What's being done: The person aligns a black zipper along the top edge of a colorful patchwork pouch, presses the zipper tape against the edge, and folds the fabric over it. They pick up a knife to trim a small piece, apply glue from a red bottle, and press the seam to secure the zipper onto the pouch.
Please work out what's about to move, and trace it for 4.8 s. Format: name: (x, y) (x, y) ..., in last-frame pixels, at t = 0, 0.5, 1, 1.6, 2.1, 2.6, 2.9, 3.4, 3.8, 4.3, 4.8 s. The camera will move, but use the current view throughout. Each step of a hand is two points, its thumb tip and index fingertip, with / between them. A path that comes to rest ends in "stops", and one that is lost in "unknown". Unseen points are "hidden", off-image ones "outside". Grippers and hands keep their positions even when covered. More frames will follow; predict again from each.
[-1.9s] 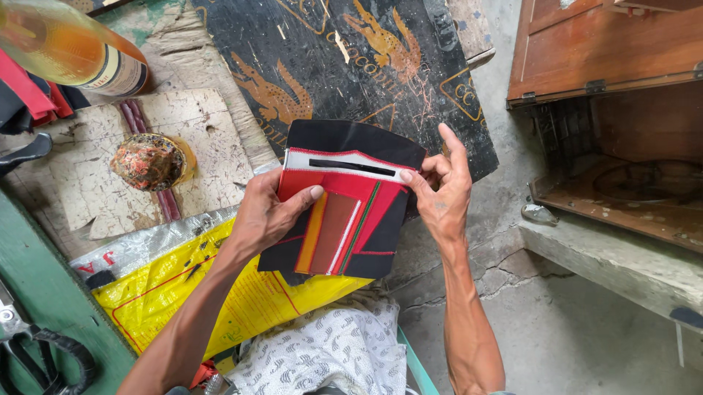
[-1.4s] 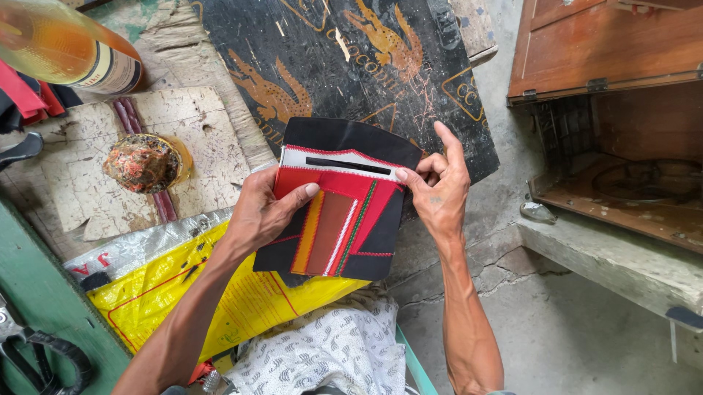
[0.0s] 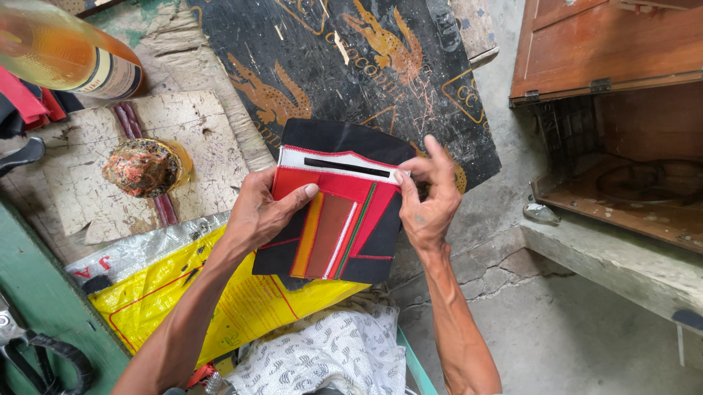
patchwork pouch panel with red and brown center: (335, 203) (334, 201) (344, 214) (332, 200) (329, 200) (322, 197) (322, 197) stops
black zipper: (347, 168) (345, 166) (343, 163) (340, 162) (338, 161) (332, 159) (331, 156) (327, 156) (324, 154) (317, 151) (317, 151)
left hand: (314, 188)/(311, 182) (314, 186)/(312, 181) (290, 168)/(323, 184) (292, 161)/(295, 147) (287, 154)/(286, 139) (275, 144)/(279, 108) (275, 141)/(267, 87) (280, 141)/(265, 88) (270, 143)/(263, 87) (272, 144)/(262, 84) (281, 141)/(262, 81)
right hand: (395, 173)/(430, 135) (386, 175)/(415, 141) (387, 175)/(399, 143) (377, 176)/(401, 140) (374, 172)/(387, 137) (362, 171)/(379, 131) (350, 172)/(371, 131) (348, 170)/(362, 128) (335, 166)/(349, 123) (330, 162)/(339, 119) (313, 159)/(328, 113)

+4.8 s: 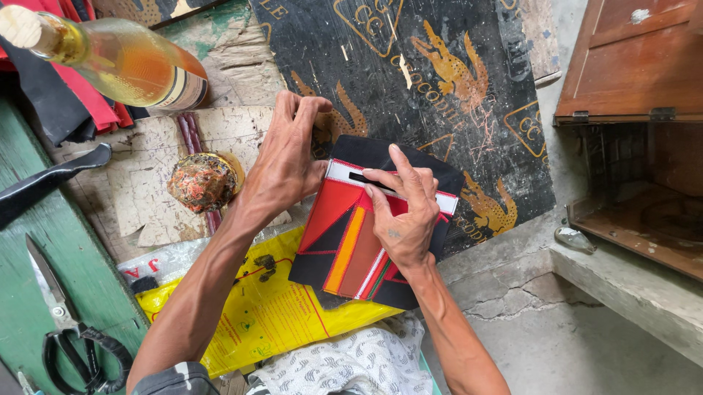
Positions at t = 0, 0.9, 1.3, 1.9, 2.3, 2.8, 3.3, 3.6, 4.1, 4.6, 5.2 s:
patchwork pouch panel with red and brown center: (371, 223) (372, 223) (371, 226) (374, 230) (376, 228) (376, 234) (377, 232) (389, 253) (425, 174) (427, 160) (434, 155)
black zipper: (377, 183) (377, 184) (376, 186) (393, 194) (396, 195) (400, 197) (406, 199) (415, 228) (409, 210) (425, 207) (413, 197)
left hand: (336, 165)/(327, 106) (318, 165)/(329, 114) (336, 171)/(338, 154) (365, 192)/(374, 181) (408, 216)/(422, 203) (352, 189)/(353, 181) (363, 191)/(360, 152) (365, 214)/(360, 180) (317, 218)/(332, 202) (413, 209)/(443, 180) (363, 183)/(364, 175)
right hand: (367, 187)/(392, 145) (356, 183)/(383, 140) (356, 184)/(384, 141) (411, 200)/(428, 173) (445, 211)/(459, 191) (443, 216)/(476, 188) (450, 203)/(473, 185) (463, 243)/(502, 182) (463, 270)/(478, 243) (440, 209)/(467, 177) (451, 211)/(474, 189)

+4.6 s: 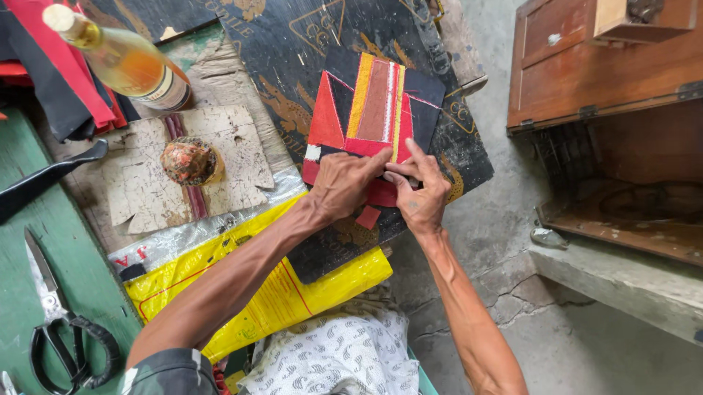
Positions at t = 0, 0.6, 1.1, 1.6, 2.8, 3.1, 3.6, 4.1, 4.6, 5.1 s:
patchwork pouch panel with red and brown center: (372, 129) (377, 124) (376, 127) (378, 125) (372, 132) (376, 133) (369, 146) (394, 172) (350, 186) outside
black zipper: (379, 173) (368, 164) (387, 168) (374, 168) (360, 167) (363, 169) (355, 183) (380, 206) (318, 262) hidden
left hand: (371, 179)/(389, 146) (324, 157)/(323, 148) (386, 166)/(378, 139) (358, 158)/(341, 122) (319, 151)/(298, 125) (318, 137)/(303, 112) (297, 153)/(302, 124) (318, 168)/(320, 148) (275, 190)/(254, 155) outside
right hand: (391, 173)/(407, 141) (401, 176)/(416, 152) (398, 166)/(423, 136) (404, 169)/(430, 134) (424, 198)/(424, 164) (424, 195)/(419, 159) (398, 216)/(400, 185) (478, 174)/(502, 141) (440, 203)/(531, 108) outside

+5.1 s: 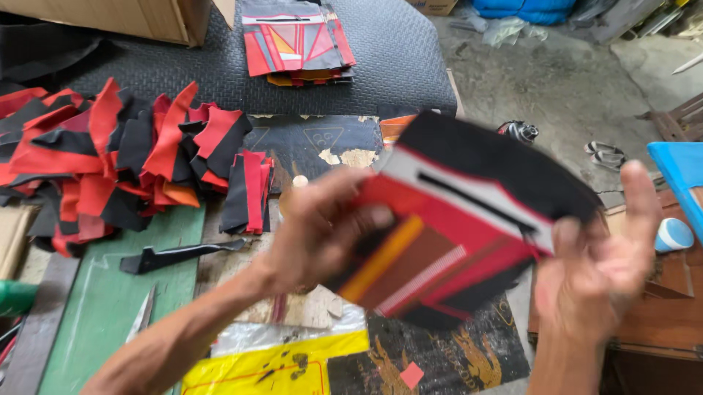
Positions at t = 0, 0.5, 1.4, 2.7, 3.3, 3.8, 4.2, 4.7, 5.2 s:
patchwork pouch panel with red and brown center: (456, 225) (399, 148) (320, 43) hidden hidden hidden hidden hidden hidden
black zipper: (475, 205) (387, 106) (315, 25) hidden hidden hidden hidden hidden hidden
patchwork pouch panel with orange and yellow center: (398, 127) (418, 133) (437, 159) (426, 246) stops
black zipper: (459, 153) (454, 129) (475, 130) (456, 327) (433, 350) (428, 364) (417, 352) (418, 342) (430, 335)
right hand: (565, 227)/(638, 186) (445, 156)/(469, 136) (472, 164)/(510, 139) (466, 324)/(490, 299) (445, 360)/(457, 336) (440, 354)/(453, 332) (441, 354)/(454, 332) (439, 354)/(454, 331) (445, 344)/(467, 320)

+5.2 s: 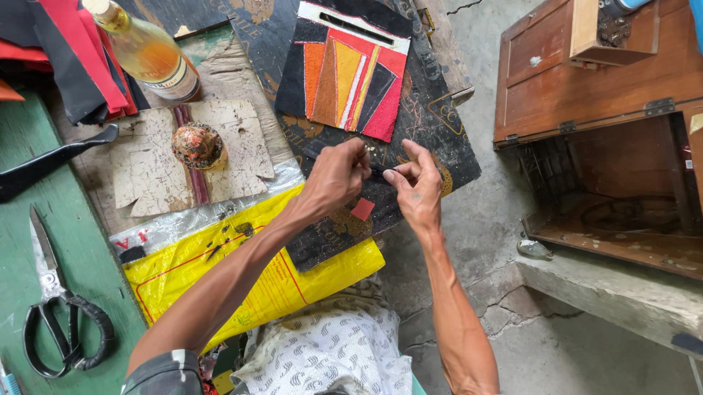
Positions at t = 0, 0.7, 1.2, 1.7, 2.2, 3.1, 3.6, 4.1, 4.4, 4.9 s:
patchwork pouch panel with orange and yellow center: (345, 68) (345, 68) (345, 68) (345, 68) (345, 68) (344, 64) (292, 28) (340, 260) (338, 249) (339, 240)
black zipper: (368, 168) (374, 172) (352, 166) (346, 163) (346, 164) (355, 167) stops
left hand: (359, 168)/(362, 164) (369, 166)/(366, 157) (323, 148)/(317, 132) (312, 145)/(306, 135) (314, 151)/(312, 138) (285, 148)/(287, 144) (304, 97)/(263, 14) (308, 257)/(315, 241) (303, 221)/(305, 216) (302, 211)/(302, 200)
right hand: (387, 172)/(406, 141) (394, 173)/(414, 139) (376, 173)/(393, 144) (378, 172)/(398, 144) (373, 172)/(386, 145) (372, 124)/(422, 81) (301, 173)/(323, 148) (405, 243)/(418, 209) (389, 233)/(423, 198) (394, 220)/(423, 189)

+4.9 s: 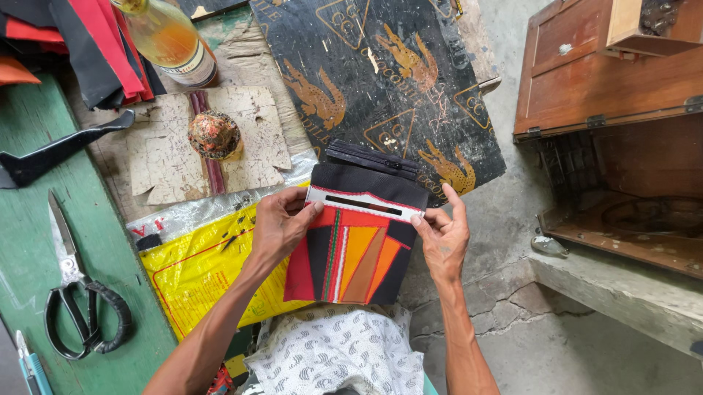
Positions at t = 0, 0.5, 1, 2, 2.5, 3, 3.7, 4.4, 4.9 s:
patchwork pouch panel with orange and yellow center: (356, 236) (358, 234) (359, 233) (373, 184) (371, 183) (371, 183) (373, 179) (372, 181) (378, 183)
left hand: (318, 205)/(319, 194) (319, 204)/(320, 194) (319, 204)/(318, 195) (345, 166)/(338, 150) (344, 164)/(337, 149) (344, 163)/(337, 149) (345, 163)/(338, 148) (345, 162)/(337, 148) (350, 153)/(355, 152)
right hand: (413, 217)/(445, 186) (422, 211)/(442, 186) (424, 208)/(443, 186) (422, 166)/(454, 130) (421, 166)/(452, 130) (420, 166)/(451, 130) (423, 164)/(450, 132) (412, 168)/(434, 136) (412, 167)/(422, 137)

